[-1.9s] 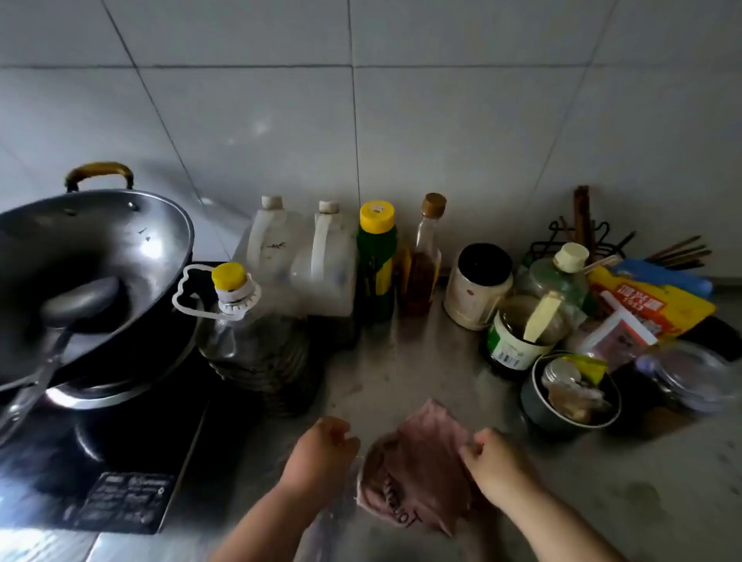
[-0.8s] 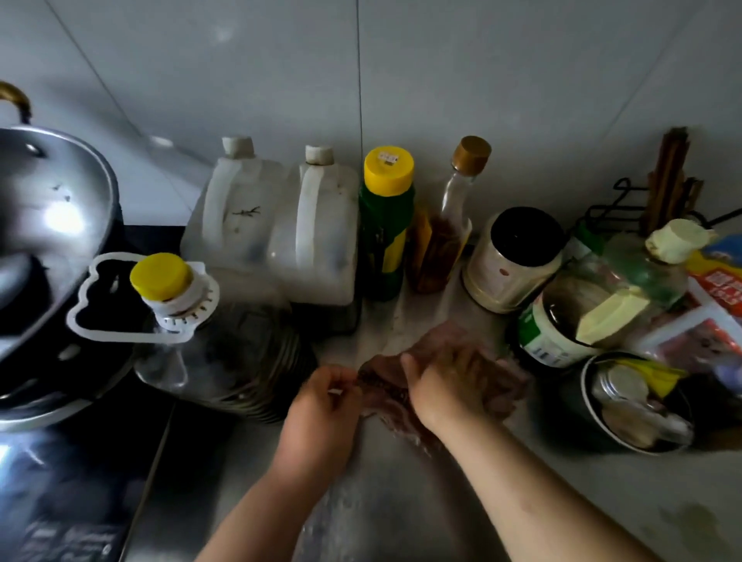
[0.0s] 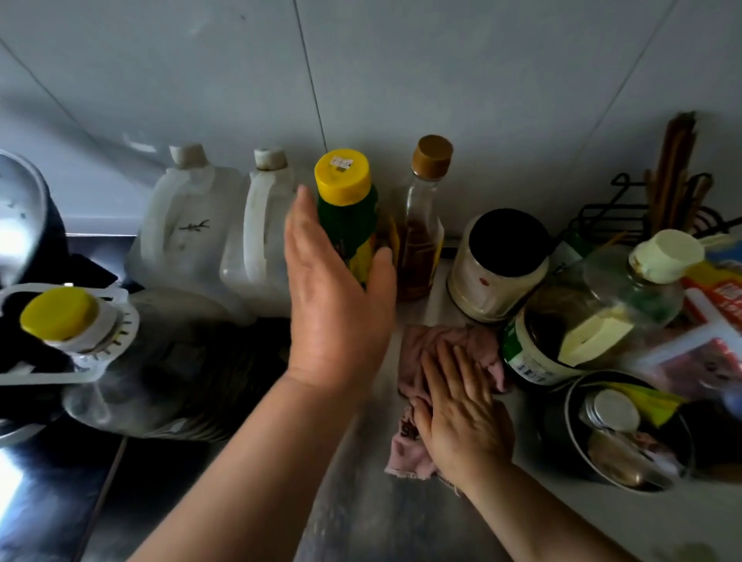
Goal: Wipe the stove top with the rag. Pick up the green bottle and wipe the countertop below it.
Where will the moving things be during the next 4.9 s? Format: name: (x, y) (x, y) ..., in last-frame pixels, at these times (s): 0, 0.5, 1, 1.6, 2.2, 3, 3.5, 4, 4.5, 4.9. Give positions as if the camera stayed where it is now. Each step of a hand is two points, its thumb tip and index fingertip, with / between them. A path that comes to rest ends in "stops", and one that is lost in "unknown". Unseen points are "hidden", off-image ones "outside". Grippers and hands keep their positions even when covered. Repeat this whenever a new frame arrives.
pink rag: (431, 388) (431, 385) (427, 406) (308, 440) (329, 274) (322, 290) (314, 299) (342, 394) (336, 294) (358, 423)
green bottle with yellow cap: (348, 218) (374, 232) (363, 285) (286, 378) (296, 364) stops
left hand: (382, 250)/(301, 192) (401, 217)/(350, 158) (381, 269)/(338, 207) (280, 370)/(243, 291) (292, 363)/(247, 291) (297, 365)/(255, 290) (300, 368)/(256, 285) (296, 366)/(255, 288) (298, 364)/(255, 283) (296, 365)/(253, 282)
right hand: (418, 398)/(435, 359) (419, 397)/(435, 358) (426, 402)/(428, 364) (394, 341)/(383, 317) (349, 294)/(352, 251) (348, 316)/(349, 269) (357, 328)/(354, 287) (385, 404)/(366, 359) (350, 327)/(350, 282) (410, 413)/(391, 372)

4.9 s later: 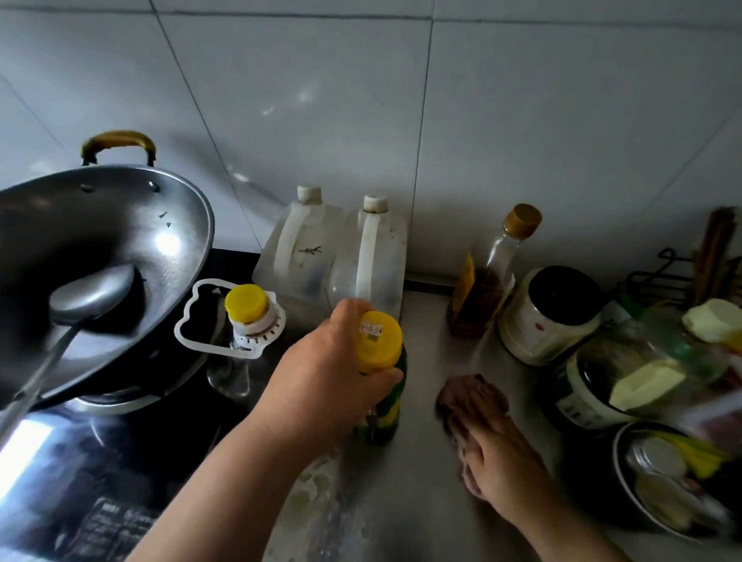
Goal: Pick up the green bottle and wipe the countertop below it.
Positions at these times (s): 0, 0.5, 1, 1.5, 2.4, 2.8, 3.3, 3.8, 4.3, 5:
pink rag: (467, 417) (473, 433) (473, 433) (457, 325) (473, 308) (475, 302) (478, 307) (532, 394) (571, 426) (537, 418)
green bottle with yellow cap: (379, 377) (378, 376) (380, 373) (384, 369) (389, 364) (389, 362) (392, 364) (456, 367) (503, 295) (506, 275)
glass bottle with brown cap: (489, 275) (491, 266) (427, 268) (431, 264) stops
left hand: (407, 368)/(376, 298) (406, 367)/(375, 296) (408, 369)/(378, 297) (413, 370)/(384, 299) (419, 371)/(390, 301) (419, 371)/(393, 301) (421, 372)/(396, 303) (485, 369)/(470, 292) (524, 273)/(510, 217) (508, 279)/(510, 230)
right hand: (464, 437)/(446, 397) (454, 287)/(497, 284) (404, 319)/(433, 301) (465, 310)/(481, 302) (459, 357)/(454, 325) (453, 330)/(462, 313) (447, 343)/(448, 310) (478, 430)/(493, 415) (504, 422)/(514, 387) (493, 450)/(483, 400)

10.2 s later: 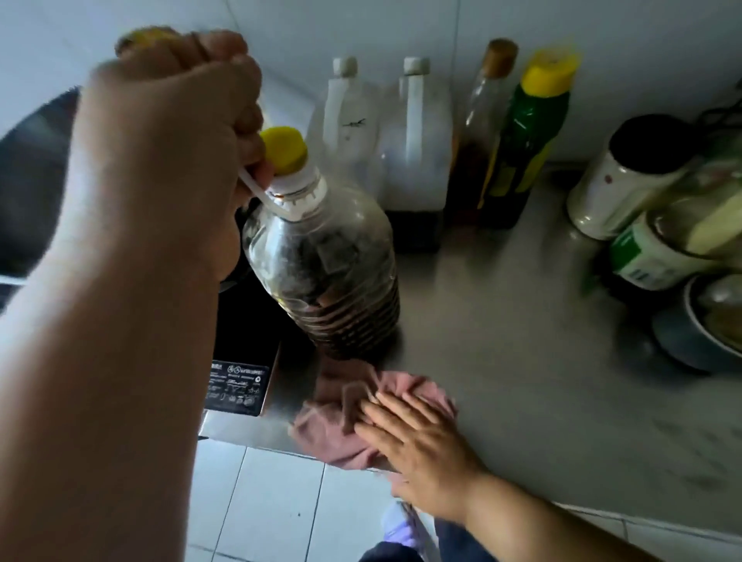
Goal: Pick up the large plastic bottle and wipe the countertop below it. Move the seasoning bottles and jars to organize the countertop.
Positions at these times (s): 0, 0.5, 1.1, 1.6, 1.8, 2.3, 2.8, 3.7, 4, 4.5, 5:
pink rag: hidden (551, 384) (492, 370) (504, 354) (490, 375) (494, 345) (342, 395) (707, 458) outside outside outside
large plastic oil bottle with yellow cap: hidden (328, 291) (329, 259) (339, 257) (331, 260) stops
metal bowl of small seasonings: (705, 322) (705, 322) (705, 322) (705, 322) (705, 322) (705, 322) (705, 322) (705, 322) (705, 322) (725, 315) (664, 317)

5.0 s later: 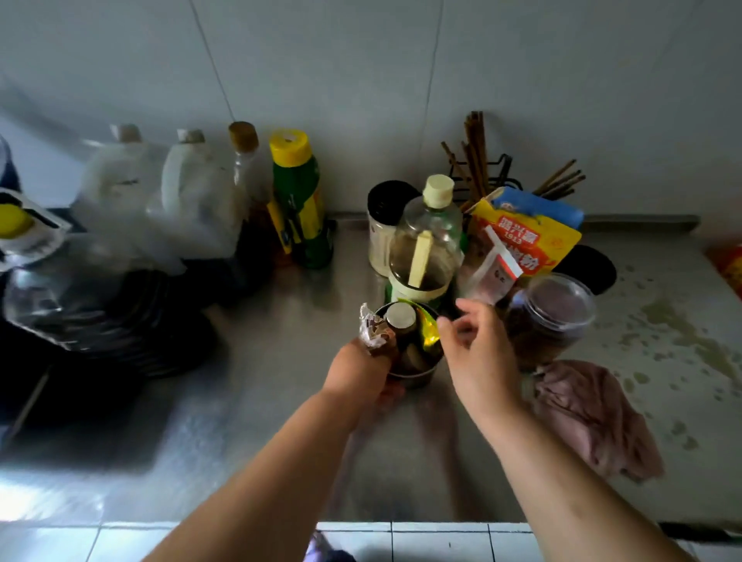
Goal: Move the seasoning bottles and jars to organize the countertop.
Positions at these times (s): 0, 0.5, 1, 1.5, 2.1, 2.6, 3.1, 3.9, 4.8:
metal bowl of small seasonings: (405, 342) (243, 338) (230, 312) (225, 313) (228, 311) (227, 310) (225, 310) stops
sauce bottle with cream cap and handle: (424, 249) (415, 254) (390, 261) (270, 238) (265, 235) stops
white jar with black lid: (391, 222) (391, 222) (391, 222) (391, 222) (384, 221) (372, 231) (350, 224) stops
green and white seasoning packet: hidden hidden hidden (410, 234) (410, 234) (410, 234) (409, 240) (408, 251) (336, 297)
white and red seasoning packet: (493, 270) (493, 270) (493, 270) (493, 270) (493, 270) (493, 270) (493, 270) (493, 270) (447, 266)
left hand: (390, 347)/(395, 353) (216, 349)/(220, 349) (211, 330)/(218, 333) (206, 335)/(212, 344) (211, 330)/(222, 339) (211, 330)/(226, 340) (209, 330)/(226, 343) (322, 320)/(326, 320) (334, 322)/(334, 317)
right hand: (440, 319)/(459, 299) (392, 250)/(405, 268) (378, 252)/(379, 255) (264, 252)/(272, 257) (376, 236)/(406, 197) (349, 228)/(401, 194) (339, 225)/(383, 186) (424, 259)/(437, 273) (435, 279)/(449, 290)

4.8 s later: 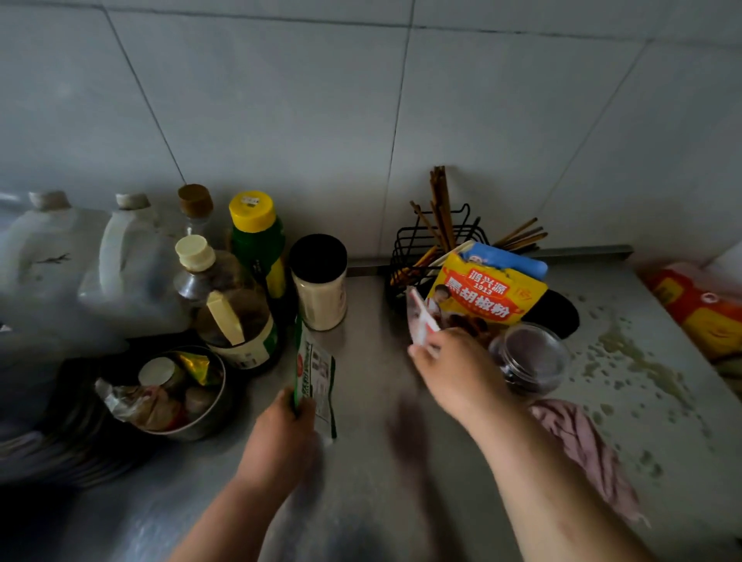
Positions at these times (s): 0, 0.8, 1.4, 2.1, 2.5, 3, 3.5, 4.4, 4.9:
green and white seasoning packet: (314, 382) (310, 360) (294, 371) (238, 390) (211, 411) (214, 402) (221, 398) (218, 395) (219, 407)
white and red seasoning packet: (422, 322) (329, 385) (320, 384) (276, 397) (256, 415) (257, 411) (254, 403) (251, 393) (253, 395)
yellow and blue seasoning packets: (487, 292) (487, 292) (474, 298) (380, 335) (304, 380) (318, 383) (302, 358) stops
left hand: (310, 398)/(309, 389) (304, 392)/(305, 379) (292, 397)/(291, 384) (240, 411)/(250, 411) (220, 433)/(226, 412) (260, 450)/(236, 422) (247, 432)/(231, 429) (267, 438)/(238, 433) (182, 435)/(175, 411)
right hand: (413, 342)/(427, 349) (402, 337)/(403, 318) (497, 296)/(553, 252) (408, 303)/(424, 322) (301, 374)/(331, 379) (294, 477)/(326, 386) (269, 433)/(294, 407) (273, 428)/(310, 393) (259, 440)/(304, 394)

